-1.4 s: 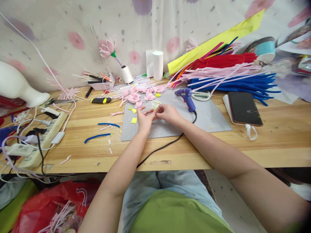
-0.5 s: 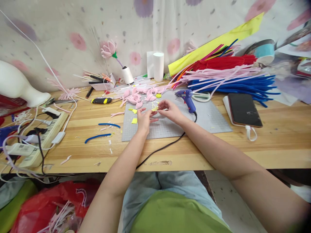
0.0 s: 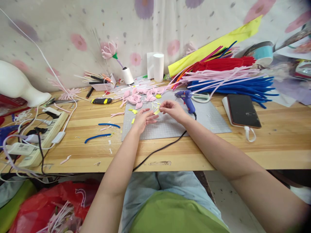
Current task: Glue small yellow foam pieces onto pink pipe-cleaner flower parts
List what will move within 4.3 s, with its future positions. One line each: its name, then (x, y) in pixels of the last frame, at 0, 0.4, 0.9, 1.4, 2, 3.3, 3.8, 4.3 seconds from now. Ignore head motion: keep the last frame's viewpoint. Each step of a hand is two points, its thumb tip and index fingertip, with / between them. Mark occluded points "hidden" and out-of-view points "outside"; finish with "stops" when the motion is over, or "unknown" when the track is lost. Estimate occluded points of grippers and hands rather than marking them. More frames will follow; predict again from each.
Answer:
blue hot glue gun: (187, 98) (187, 98) (187, 98) (187, 98) (187, 98) (187, 98) (187, 98) (197, 82)
small yellow foam piece: (156, 112) (154, 111) (153, 110) (154, 110) (153, 109) (155, 111) (149, 108) (148, 108)
left hand: (155, 111)/(150, 109) (153, 112)/(146, 109) (152, 111)/(147, 110) (151, 110)/(149, 109) (152, 110)/(145, 109) (155, 111)/(144, 107) (148, 109)/(138, 109) (147, 110)/(138, 109)
right hand: (158, 109)/(161, 108) (165, 99)/(169, 100) (155, 111)/(161, 109) (155, 109)/(162, 107) (156, 111)/(162, 109) (156, 110)/(158, 111) (183, 105)/(193, 108) (188, 85)/(187, 88)

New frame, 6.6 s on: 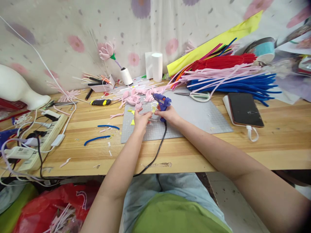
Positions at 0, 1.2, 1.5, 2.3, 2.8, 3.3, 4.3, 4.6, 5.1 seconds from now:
blue hot glue gun: (163, 102) (163, 108) (163, 108) (164, 108) (166, 106) (186, 94) (187, 96) stops
small yellow foam piece: (153, 110) (146, 108) (146, 107) (146, 108) (145, 107) (144, 107) (154, 110) stops
left hand: (153, 112)/(143, 108) (143, 111)/(134, 110) (144, 110)/(135, 109) (145, 110)/(135, 110) (144, 110)/(134, 110) (143, 110)/(134, 110) (153, 112)/(144, 110) (153, 112)/(144, 109) (155, 111)/(146, 106)
right hand: (153, 113)/(157, 108) (158, 115)/(159, 113) (158, 115)/(158, 113) (159, 116)/(157, 111) (161, 114)/(162, 112) (179, 99)/(183, 99) (155, 114)/(159, 106) (156, 114)/(160, 106) (156, 112)/(162, 106)

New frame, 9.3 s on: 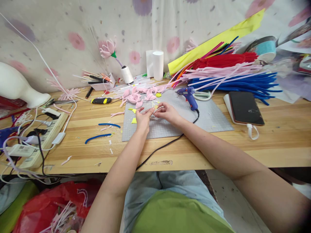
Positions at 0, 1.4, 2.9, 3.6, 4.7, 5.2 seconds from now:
blue hot glue gun: (189, 95) (189, 95) (189, 95) (189, 95) (189, 95) (192, 85)
small yellow foam piece: (155, 109) (157, 109) (154, 109) (155, 109) (148, 109) (147, 109)
left hand: (154, 108)/(143, 108) (155, 109)/(144, 109) (155, 109)/(146, 109) (156, 110)/(149, 106) (148, 109)/(140, 108) (148, 109)/(140, 107)
right hand: (154, 115)/(158, 108) (156, 110)/(161, 105) (154, 114)/(157, 106) (156, 113)/(160, 106) (191, 104)/(201, 107) (182, 92)/(183, 93)

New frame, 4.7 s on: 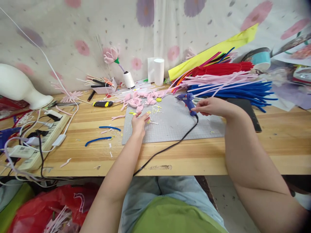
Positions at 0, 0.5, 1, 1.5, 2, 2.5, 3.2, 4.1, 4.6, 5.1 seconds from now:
blue hot glue gun: (188, 100) (191, 92) (167, 110) (166, 110) (167, 110) (167, 110) (169, 109) (187, 99) (188, 101) (187, 101)
left hand: (148, 113)/(141, 112) (148, 113)/(141, 111) (149, 112)/(141, 110) (149, 113)/(140, 109) (148, 114)/(140, 110) (149, 114)/(141, 110) (148, 113)/(141, 109) (150, 114)/(140, 109) (149, 114)/(143, 109) (154, 114)/(147, 109)
right hand: (190, 110)/(200, 113) (182, 97)/(183, 98) (163, 117)/(165, 116) (162, 118)/(165, 118) (163, 117)/(165, 117) (162, 117)/(165, 116) (164, 117)/(167, 115) (181, 102)/(186, 103) (183, 113)/(192, 109) (154, 117)/(158, 112)

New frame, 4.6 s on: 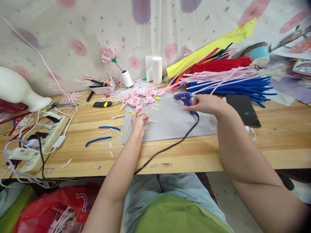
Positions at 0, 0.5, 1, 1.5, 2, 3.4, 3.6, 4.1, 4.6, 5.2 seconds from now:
small yellow foam piece: (147, 114) (153, 114) (147, 119) (155, 114) (155, 115) (156, 114) (156, 114) (155, 108) (160, 107) (155, 109)
left hand: (148, 113)/(142, 108) (153, 112)/(146, 108) (144, 109)/(141, 107) (155, 112)/(149, 111) (156, 113)/(146, 111) (156, 114)/(146, 112) (156, 114)/(145, 111) (155, 108)/(146, 102) (160, 107)/(151, 103) (153, 109)/(145, 111)
right hand: (182, 111)/(191, 106) (153, 116)/(157, 111) (156, 116)/(160, 111) (155, 116)/(159, 111) (154, 119)/(158, 112) (156, 117)/(160, 111) (156, 117)/(160, 111) (170, 110)/(173, 107) (187, 118)/(189, 118) (197, 97)/(196, 91)

